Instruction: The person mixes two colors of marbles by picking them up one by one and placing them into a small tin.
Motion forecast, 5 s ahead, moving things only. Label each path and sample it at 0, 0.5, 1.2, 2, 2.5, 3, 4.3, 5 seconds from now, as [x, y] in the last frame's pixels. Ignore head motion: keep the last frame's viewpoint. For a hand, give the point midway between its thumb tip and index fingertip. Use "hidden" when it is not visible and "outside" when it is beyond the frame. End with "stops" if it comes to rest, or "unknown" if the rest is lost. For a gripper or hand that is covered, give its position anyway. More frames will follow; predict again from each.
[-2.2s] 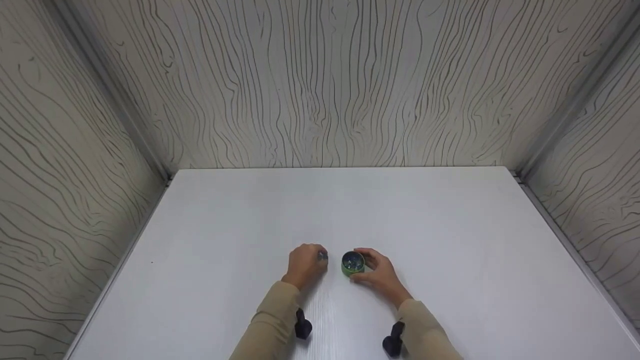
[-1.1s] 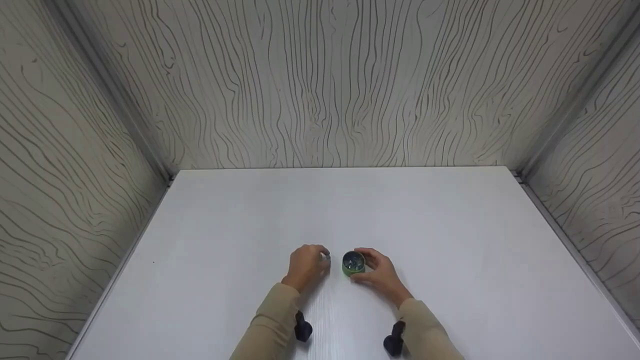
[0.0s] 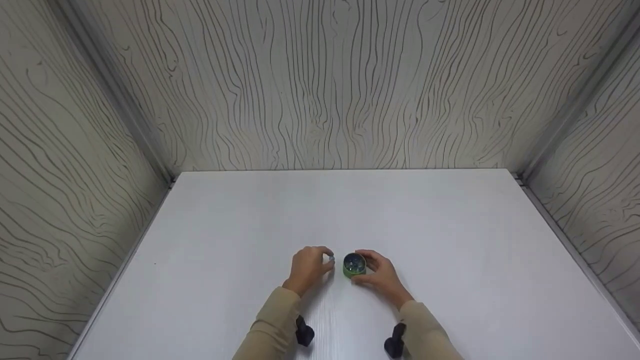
teal glass marble: [331, 259] [335, 260] [340, 259] [350, 259] [353, 261] [355, 263] hidden hidden
left hand: [340, 266] [343, 267] [349, 266] [358, 267] [360, 268] [363, 270] [348, 267] [333, 269]

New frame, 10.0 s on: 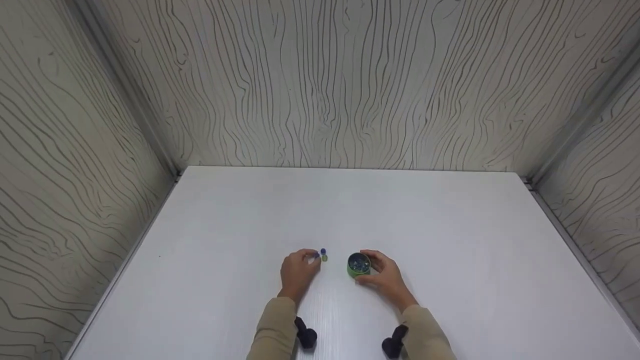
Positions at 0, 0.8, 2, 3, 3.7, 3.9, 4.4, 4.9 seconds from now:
blue glass marble: [317, 255] [318, 251] [333, 249] [345, 251] [353, 252] [355, 253] [358, 256] [359, 259]
left hand: [326, 265] [327, 259] [343, 257] [355, 260] [362, 261] [363, 262] [365, 266] [367, 268]

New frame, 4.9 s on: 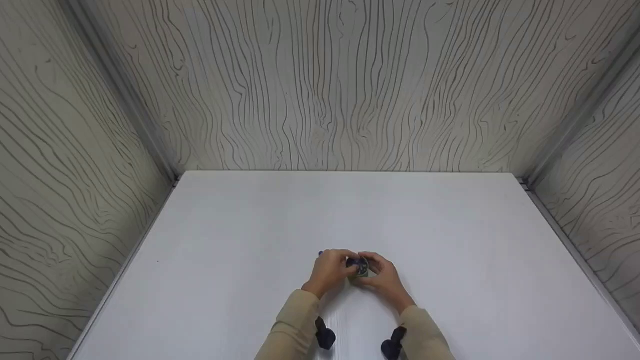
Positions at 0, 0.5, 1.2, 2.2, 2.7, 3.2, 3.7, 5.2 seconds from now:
left hand: [365, 270] [363, 271] [344, 266] [322, 261] [329, 267] stops

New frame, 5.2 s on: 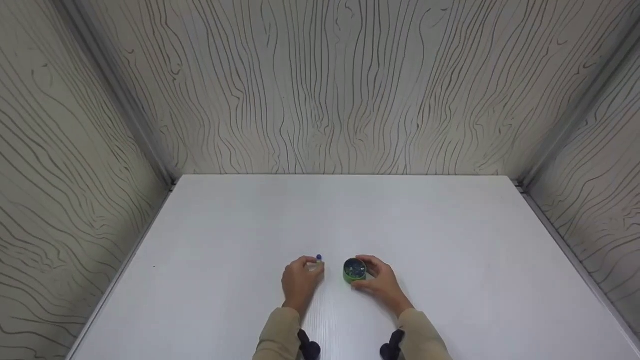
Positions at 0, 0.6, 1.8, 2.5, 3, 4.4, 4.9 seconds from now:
yellow-green glass marble: [321, 263] [326, 258] [333, 256] [339, 257] [342, 259] [351, 261] [351, 261]
left hand: [328, 272] [334, 268] [341, 264] [346, 264] [350, 267] [358, 269] [359, 270]

